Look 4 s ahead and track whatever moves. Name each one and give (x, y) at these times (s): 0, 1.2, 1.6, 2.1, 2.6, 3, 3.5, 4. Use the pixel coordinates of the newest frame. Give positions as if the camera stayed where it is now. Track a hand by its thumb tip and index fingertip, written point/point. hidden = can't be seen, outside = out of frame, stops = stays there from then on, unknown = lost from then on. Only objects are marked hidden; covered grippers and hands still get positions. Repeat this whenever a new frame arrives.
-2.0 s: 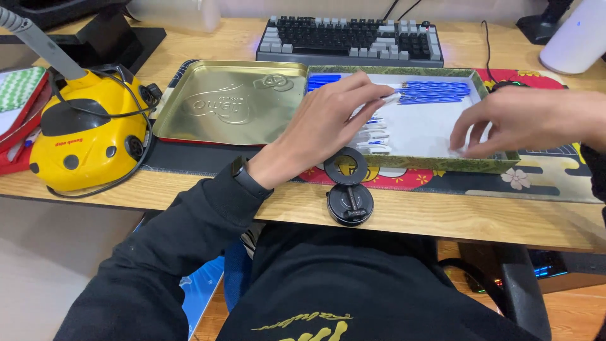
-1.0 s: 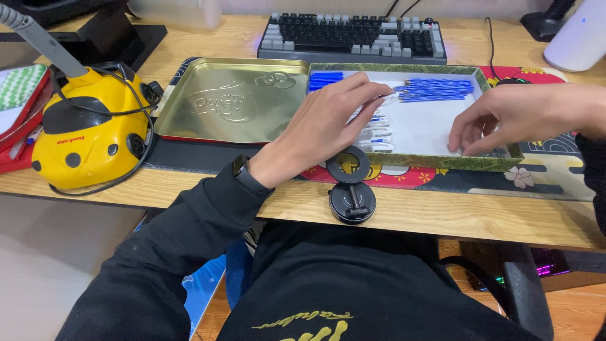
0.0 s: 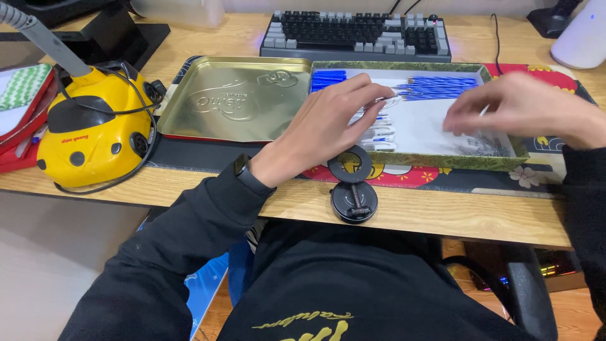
clear pen barrel with white clip: (377, 105) (379, 113) (381, 112) (381, 114) (385, 119) (387, 111) (380, 111) (385, 103)
small metal spring: hidden hidden hidden (478, 150) (408, 113) (408, 104) hidden hidden
left hand: (379, 105)/(390, 96) (383, 113)/(393, 104) (382, 115)/(395, 105) (382, 116)/(394, 108) (392, 124)/(403, 114) (387, 116)/(401, 100) (390, 117)/(399, 102) (389, 116)/(413, 90)
right hand: (446, 127)/(447, 130) (477, 155)/(471, 155) (480, 156)/(473, 151) (481, 149)/(483, 151) (418, 119)/(412, 122) (421, 106)/(415, 103) (410, 113)/(403, 100) (410, 118)/(400, 88)

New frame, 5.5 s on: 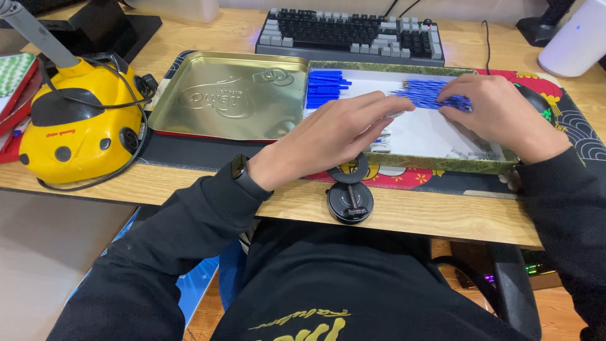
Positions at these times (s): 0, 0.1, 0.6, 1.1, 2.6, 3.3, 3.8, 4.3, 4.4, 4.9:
clear pen barrel with white clip: (390, 115) (391, 115) (386, 116) (371, 109) (388, 88) (379, 89) (372, 89) (363, 98) (360, 96) (361, 85)
thin blue ink refill: hidden hidden (435, 74) (413, 99) hidden hidden hidden hidden hidden hidden
blue plastic pen tube: hidden hidden hidden hidden hidden hidden (334, 65) (380, 94) (381, 91) (395, 75)
left hand: (388, 126)/(412, 107) (388, 126)/(412, 108) (392, 125)/(407, 109) (383, 112)/(393, 99) (385, 103)/(406, 64) (383, 105)/(399, 85) (376, 94)/(388, 79) (370, 89)/(381, 76) (374, 92)/(386, 80) (377, 86)/(376, 77)
right hand: (441, 110)/(439, 100) (443, 108)/(443, 101) (452, 86)/(449, 82) (429, 106)/(427, 105) (435, 7)/(407, 52) (348, 90)/(348, 99) (356, 70)/(341, 63) (387, 98)/(374, 100) (387, 95)/(381, 101) (411, 69)/(399, 73)

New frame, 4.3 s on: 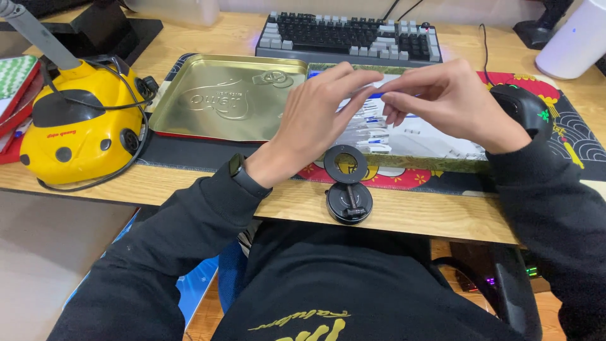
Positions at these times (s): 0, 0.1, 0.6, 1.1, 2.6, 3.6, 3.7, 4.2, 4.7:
clear pen barrel with white clip: (362, 99) (358, 97) (359, 86) (361, 89) (378, 104) (378, 87) (373, 73) (300, 67) hidden
blue plastic pen tube: (378, 95) (379, 93) (393, 76) (394, 79) (404, 100) (404, 80) (400, 65) hidden hidden
left hand: (368, 90)/(379, 77) (372, 93)/(384, 81) (375, 87)/(374, 78) (377, 91)/(377, 81) (396, 119)/(406, 89) (377, 98)/(378, 86) (368, 89)/(362, 81) (276, 90)/(285, 92) (320, 93)/(292, 108)
right hand: (385, 99)/(373, 101) (385, 96)/(380, 102) (408, 70)/(397, 74) (408, 66)/(397, 80) (414, 97)/(395, 104) (410, 74)/(399, 75) (423, 55)/(401, 72) (410, 68)/(397, 94) (401, 82)/(393, 103)

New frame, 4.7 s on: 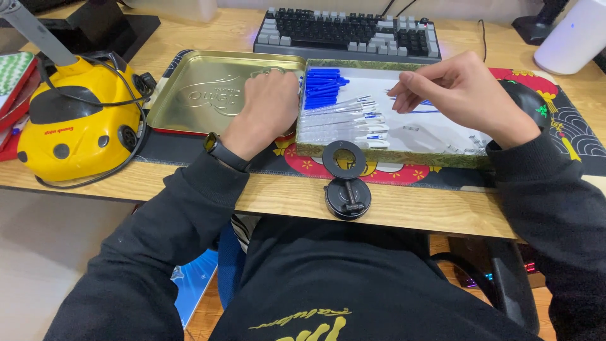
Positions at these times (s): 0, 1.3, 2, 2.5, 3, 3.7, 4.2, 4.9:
left hand: (318, 90)/(290, 105) (298, 87)/(294, 99) (313, 55)/(285, 90) (310, 52)/(284, 86) (313, 53)/(283, 85) (302, 58)/(309, 59) (346, 118)/(347, 116) (344, 117)/(345, 116)
right hand: (399, 78)/(391, 99) (396, 88)/(392, 108) (407, 64)/(390, 109) (405, 67)/(388, 108) (398, 90)/(396, 113) (390, 118)/(383, 120) (385, 121)/(380, 118) (385, 107)/(383, 109)

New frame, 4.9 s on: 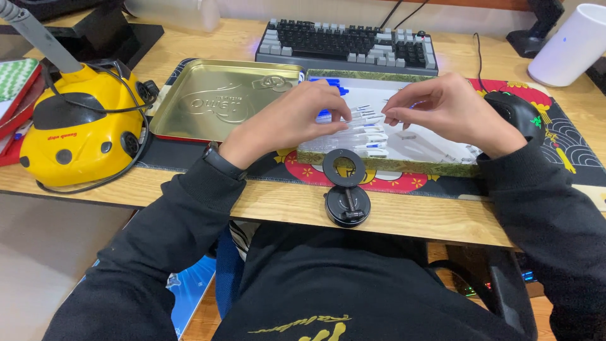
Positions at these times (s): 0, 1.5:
right hand: (386, 117)/(384, 119) (430, 154)/(428, 160)

